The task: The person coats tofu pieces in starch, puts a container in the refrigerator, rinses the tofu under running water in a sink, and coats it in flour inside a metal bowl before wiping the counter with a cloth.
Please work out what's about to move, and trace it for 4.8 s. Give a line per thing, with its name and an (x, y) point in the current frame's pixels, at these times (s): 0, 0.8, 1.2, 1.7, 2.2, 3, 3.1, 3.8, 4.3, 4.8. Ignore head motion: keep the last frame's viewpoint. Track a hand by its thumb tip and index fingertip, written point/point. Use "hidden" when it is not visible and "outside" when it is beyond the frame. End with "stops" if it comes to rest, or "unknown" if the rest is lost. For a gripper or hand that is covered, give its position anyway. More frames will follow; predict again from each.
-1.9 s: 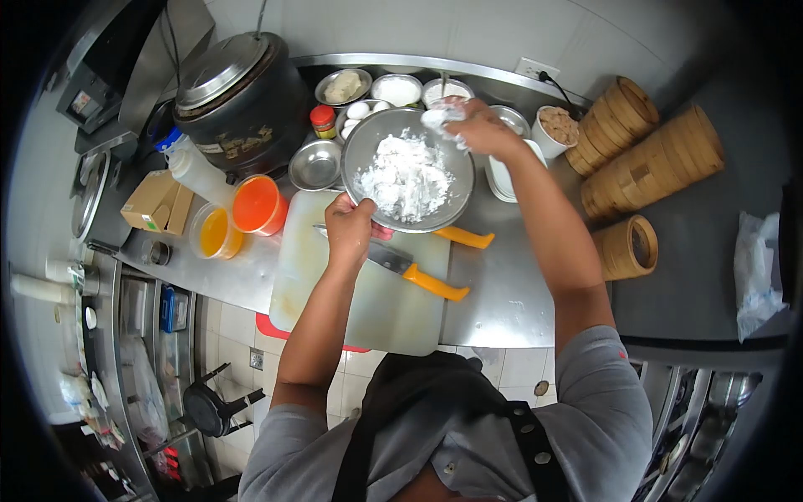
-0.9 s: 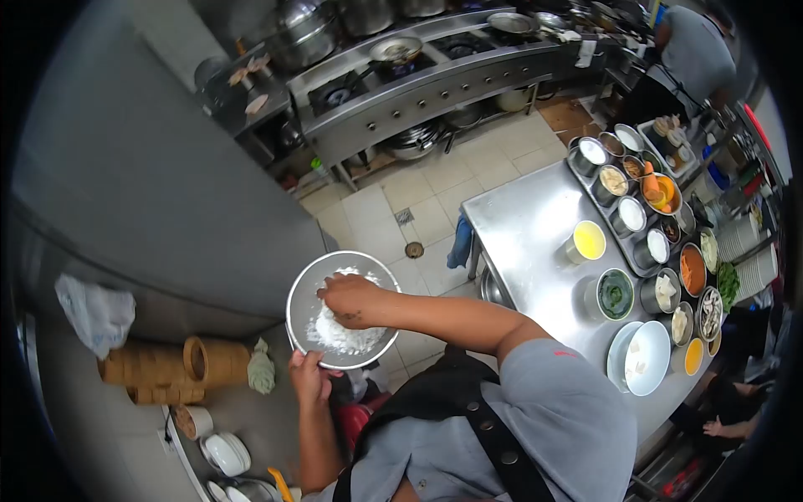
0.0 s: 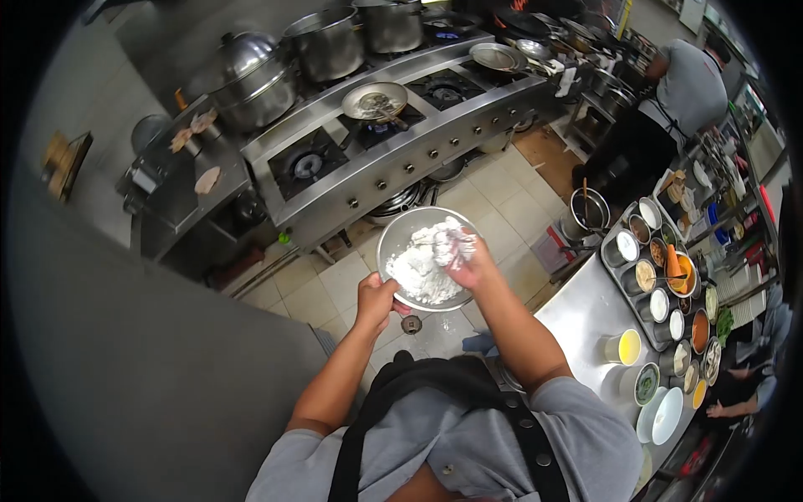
metal bowl of starch-coated tofu: (429, 259) (490, 101) (481, 84) stops
left hand: (398, 282)/(401, 277) (479, 113)/(475, 113) (477, 96)/(475, 98) (465, 119)/(471, 126) (423, 193)/(421, 193) (203, 192)/(196, 192) (197, 182)/(190, 181) (188, 174)/(187, 173) (151, 178)/(157, 181) (155, 189)/(161, 185)
right hand: (454, 229)/(443, 225) (605, 186)/(600, 184) (612, 171)/(606, 166) (590, 132)/(584, 127) (563, 129)/(558, 125) (375, 82)/(368, 81) (354, 81)/(346, 80) (246, 105)/(242, 108) (181, 143)/(180, 146) (160, 184)/(158, 188)

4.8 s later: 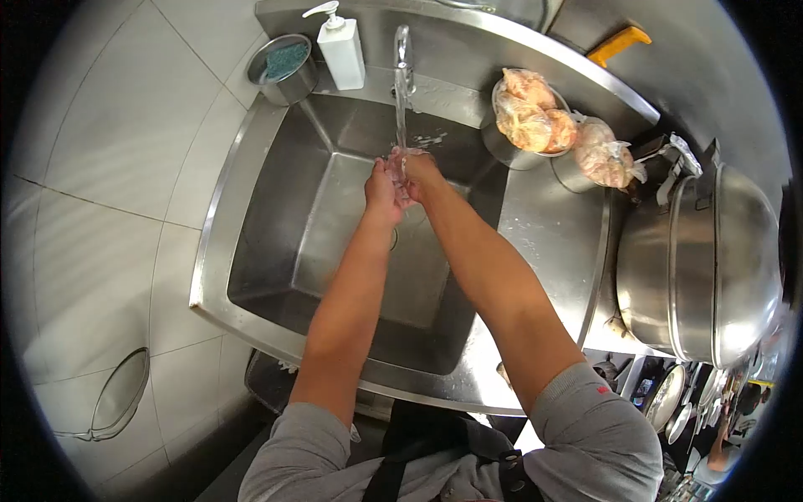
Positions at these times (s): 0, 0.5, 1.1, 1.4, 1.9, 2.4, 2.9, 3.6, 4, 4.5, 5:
pinkish beige cloth: (506, 374) (506, 374) (506, 374) (506, 374) (550, 354) (534, 355) stops
chrome faucet handle: (401, 90) (401, 90) (395, 100) (418, 93) hidden hidden hidden hidden hidden hidden hidden
left hand: (380, 160)/(400, 159) (391, 177)/(400, 175) (364, 253)/(363, 254) (395, 278)/(368, 254) (547, 362)/(535, 338) (535, 487)/(541, 465) outside outside outside outside outside
right hand: (400, 151)/(388, 156) (396, 179)/(393, 176) (396, 118)/(389, 118) (440, 228)/(444, 211) (541, 401)/(539, 380) (520, 485)/(522, 475) outside outside outside outside outside

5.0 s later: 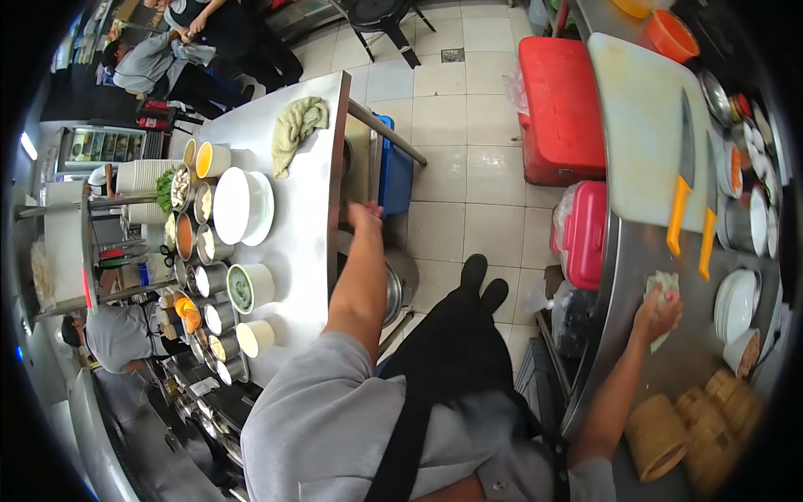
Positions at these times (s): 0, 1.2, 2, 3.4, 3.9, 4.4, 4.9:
pale green cloth: (660, 299) (663, 296) (663, 339) hidden hidden hidden hidden
empty metal mixing bowl: hidden (392, 196) (522, 344) (278, 433) (277, 437) (342, 471) (426, 488)
left hand: (348, 198)/(362, 198) (389, 230)/(378, 214) (484, 354)/(492, 341) (238, 429)/(244, 419) (243, 435)/(249, 424) (302, 469)/(315, 460) (397, 487)/(415, 478)
right hand: (659, 284)/(669, 293) (663, 280)/(679, 288) (500, 454)/(495, 451) outside outside (488, 501)/(490, 497) outside

